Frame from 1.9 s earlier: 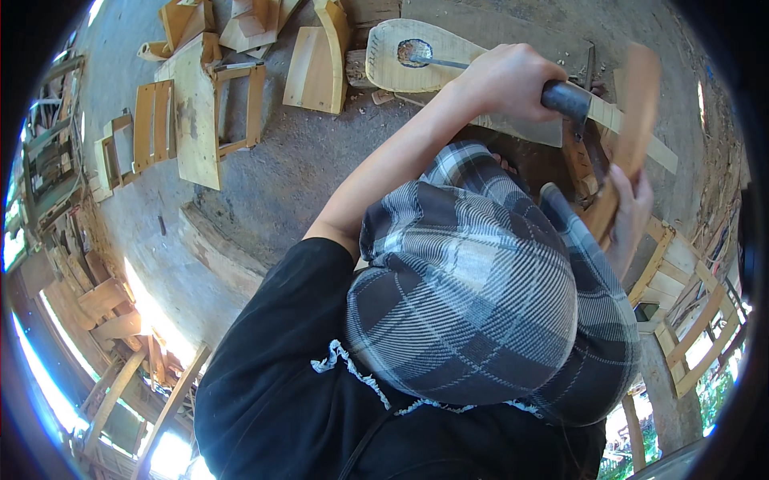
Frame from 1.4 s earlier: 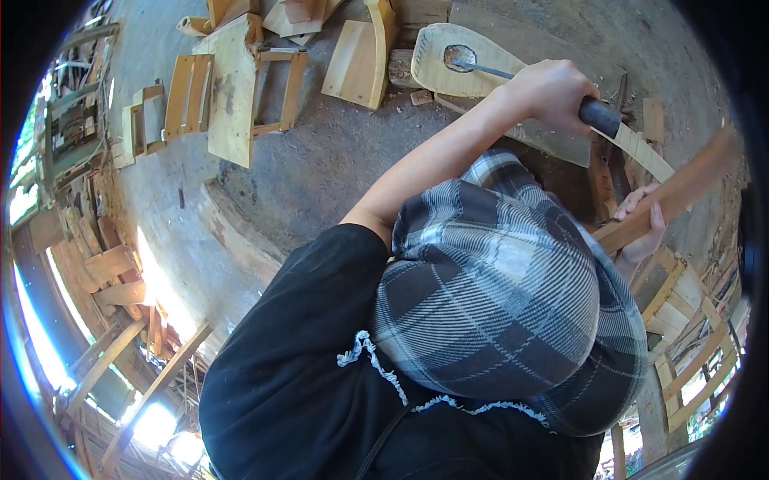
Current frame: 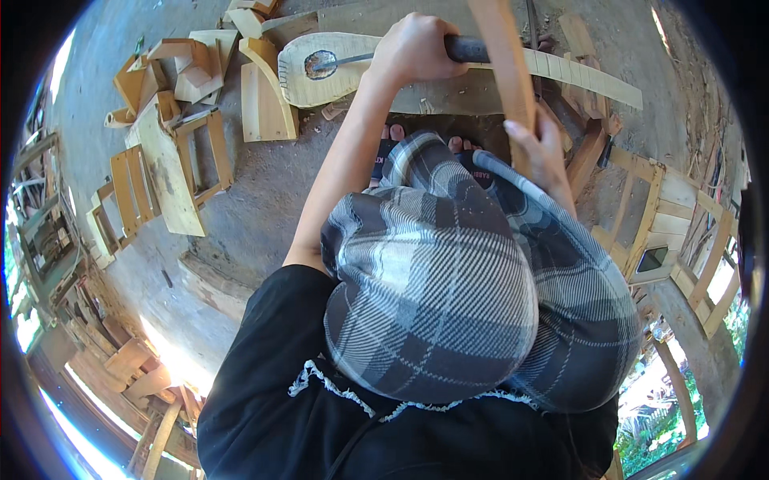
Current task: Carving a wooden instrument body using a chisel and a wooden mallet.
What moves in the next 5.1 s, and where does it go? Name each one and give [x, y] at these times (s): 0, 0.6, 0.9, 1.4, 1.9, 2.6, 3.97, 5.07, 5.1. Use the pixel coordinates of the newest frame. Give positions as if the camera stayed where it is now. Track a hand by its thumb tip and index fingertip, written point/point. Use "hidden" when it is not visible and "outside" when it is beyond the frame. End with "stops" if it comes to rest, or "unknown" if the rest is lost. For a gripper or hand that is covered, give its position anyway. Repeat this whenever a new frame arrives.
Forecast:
chisel with dark wooden handle: [423, 49] [412, 44] [416, 41] [405, 33] [211, 67] [202, 105] [265, 40] [276, 26] [276, 25]
long curved wooden mallet stick: [514, 78] [526, 76] [545, 83] [529, 89] [531, 80] [491, 51] [527, 57] outside outside
left hand: [460, 59]/[457, 43] [462, 44]/[450, 31] [461, 45]/[450, 33] [452, 32]/[442, 21] [208, 59]/[176, 52] [200, 90]/[160, 102] [279, 21]/[227, 32] [300, 4]/[248, 13] [300, 3]/[248, 12]
right hand: [522, 118]/[524, 107] [538, 114]/[527, 107] [540, 112]/[533, 112] [527, 124]/[523, 112] [530, 121]/[524, 105] [484, 73]/[494, 42] [517, 76]/[539, 56] unknown

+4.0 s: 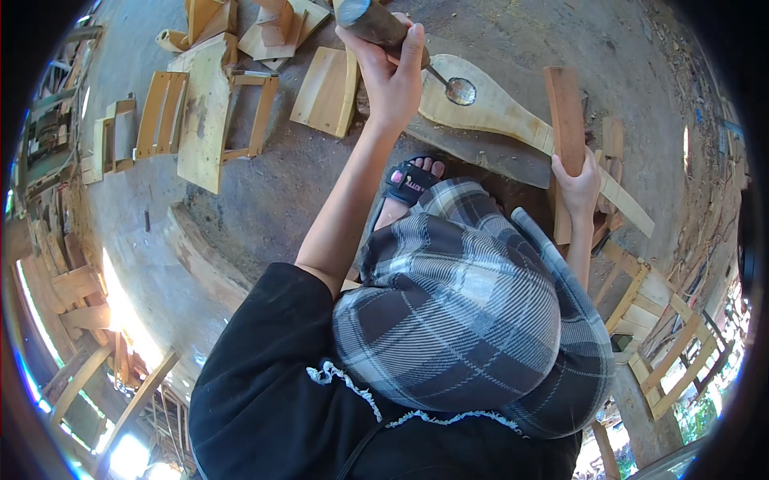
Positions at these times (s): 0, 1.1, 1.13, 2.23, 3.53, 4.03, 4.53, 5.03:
chisel with dark wooden handle: [393, 40] [404, 32] [403, 31] [377, 44] [386, 35] [439, 47] [405, 61] [394, 69]
long curved wooden mallet stick: [570, 144] [574, 5] [565, 11] [615, 105] [571, 158] [571, 159] [647, 183] [563, 142]
left hand: [414, 31]/[362, 12] [434, 25]/[386, 6] [434, 25]/[386, 5] [398, 31]/[355, 20] [421, 28]/[358, 10] [481, 63]/[422, 21] [445, 53]/[399, 33] [435, 59]/[362, 30]

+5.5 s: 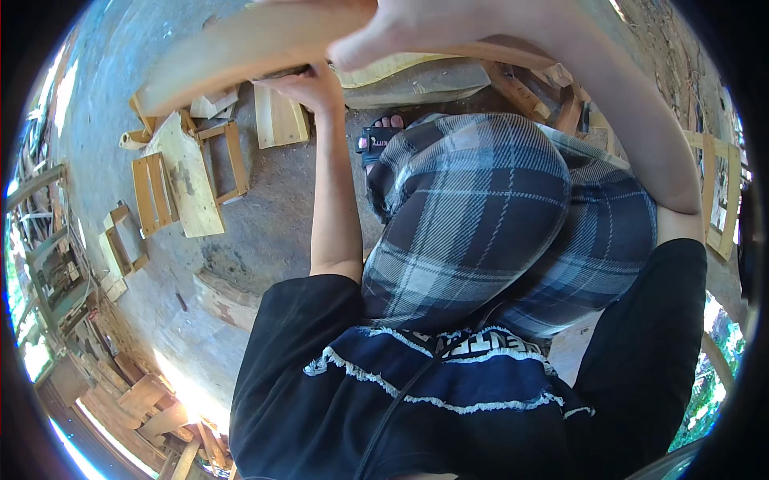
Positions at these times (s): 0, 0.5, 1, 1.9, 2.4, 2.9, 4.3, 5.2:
chisel with dark wooden handle: [291, 72] [299, 57] [289, 82] [291, 64] [302, 48] [312, 37] [290, 67] [304, 53]
long curved wooden mallet stick: [324, 26] [298, 34] [346, 34] [364, 15] [378, 9] [506, 5] [329, 8] [398, 2]
left hand: [314, 44]/[248, 69] [319, 39]/[253, 60] [294, 56]/[249, 78] [293, 45]/[255, 54] [311, 31]/[283, 36] [332, 21]/[303, 24] [297, 44]/[263, 54] [322, 34]/[298, 29]
right hand: [374, 52]/outside [334, 37]/outside [367, 53]/[329, 1] [389, 34]/outside [383, 24]/outside outside [375, 19]/outside [420, 29]/outside

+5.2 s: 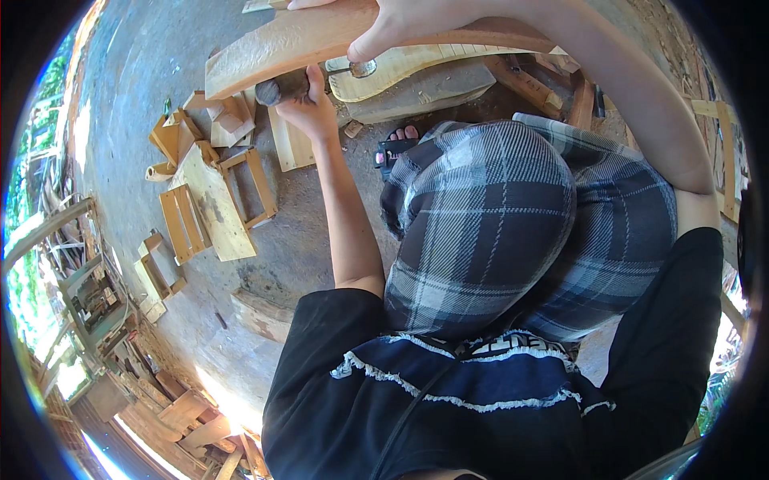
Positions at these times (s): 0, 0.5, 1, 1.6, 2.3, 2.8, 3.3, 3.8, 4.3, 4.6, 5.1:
chisel with dark wooden handle: [298, 84] [296, 78] [297, 73] [304, 65] [319, 55] [313, 62] [316, 58] [314, 56] [317, 37] [303, 45] [314, 35]
long curved wooden mallet stick: [361, 26] [432, 24] [459, 39] [457, 39] [459, 41] [457, 42] [460, 40] [466, 40] [454, 0] outside outside
left hand: [311, 62]/[287, 61] [309, 70]/[289, 64] [307, 69]/[283, 61] [327, 63]/[305, 49] [344, 53]/[320, 41] [340, 59]/[318, 47] [344, 59]/[323, 43] [339, 55]/[320, 41] [342, 33]/[321, 22] [324, 43]/[304, 35] [325, 32]/[305, 23]
right hand: [384, 53]/outside [448, 43]/[402, 3] [486, 61]/[431, 19] [487, 63]/[432, 21] [484, 64]/[431, 25] [486, 67]/[435, 28] [486, 66]/[435, 25] [489, 64]/[439, 25] [484, 13]/outside outside [362, 2]/outside

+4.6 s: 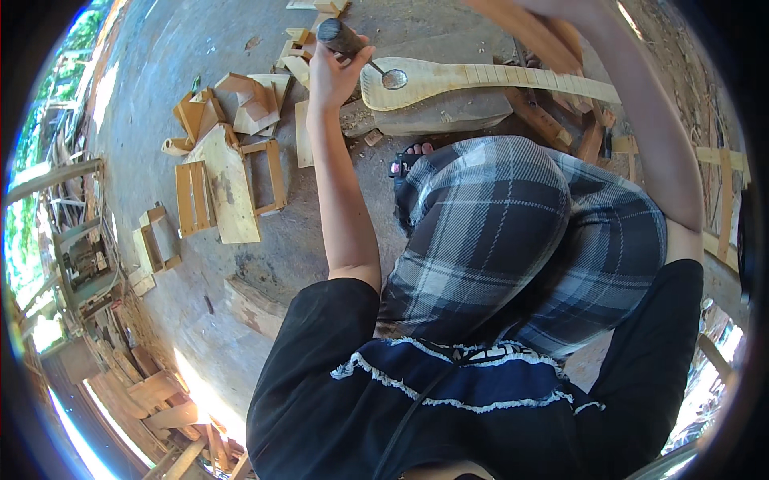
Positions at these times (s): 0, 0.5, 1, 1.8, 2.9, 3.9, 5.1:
chisel with dark wooden handle: [350, 47] [360, 40] [352, 36] [340, 37] [348, 27] stops
long curved wooden mallet stick: [514, 20] [406, 10] [436, 28] [443, 36] [467, 46] [454, 40] outside
left hand: [369, 49]/[352, 38] [371, 40]/[354, 27] [366, 33]/[358, 24] [360, 35]/[352, 27] [371, 29]/[355, 18] [372, 34]/[356, 24] [373, 33]/[351, 19]
right hand: outside [421, 20]/outside [406, 10]/outside [389, 5]/outside [484, 76]/[482, 46] [479, 58]/[482, 53] outside

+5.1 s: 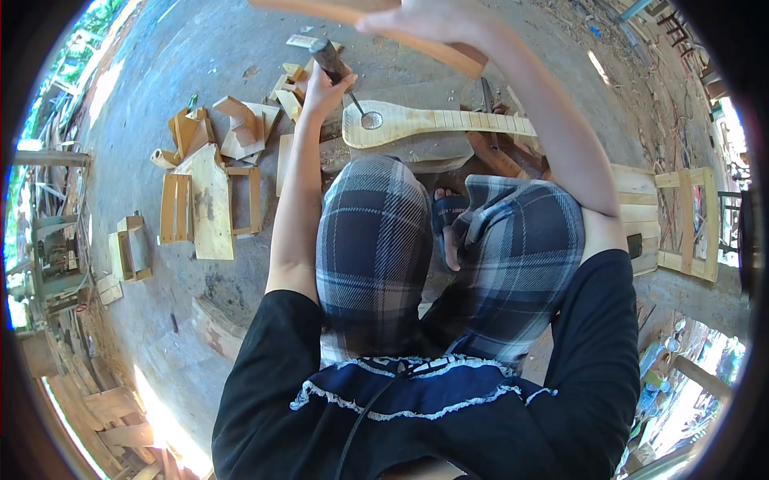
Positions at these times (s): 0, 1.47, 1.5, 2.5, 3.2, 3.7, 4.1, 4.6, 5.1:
chisel with dark wooden handle: [338, 74] [320, 77] [321, 79] [298, 92] [326, 122] [312, 122] [314, 126] [304, 120] [301, 114]
long curved wooden mallet stick: [379, 24] [408, 50] [412, 53] [450, 112] [458, 121] [448, 103] [451, 107] [453, 88] [456, 93]
pale wooden lute-shaped instrument body: [436, 120] [436, 120] [436, 120] [436, 120] [428, 118] [415, 103] [416, 104] [417, 89] [411, 95]
left hand: [356, 76]/[339, 62] [330, 73]/[320, 68] [327, 72]/[317, 69] [305, 81]/[284, 80] [344, 120]/[332, 121] [334, 117]/[322, 113] [336, 119]/[322, 119] [317, 102]/[311, 107] [322, 104]/[311, 102]
right hand: [365, 31]/outside [373, 44]/[386, 11] [376, 38]/[390, 6] [452, 124]/[462, 111] [465, 141]/[467, 110] [458, 125]/[460, 91] [457, 129]/[462, 97] [455, 110]/[464, 84] [456, 112]/[469, 95]

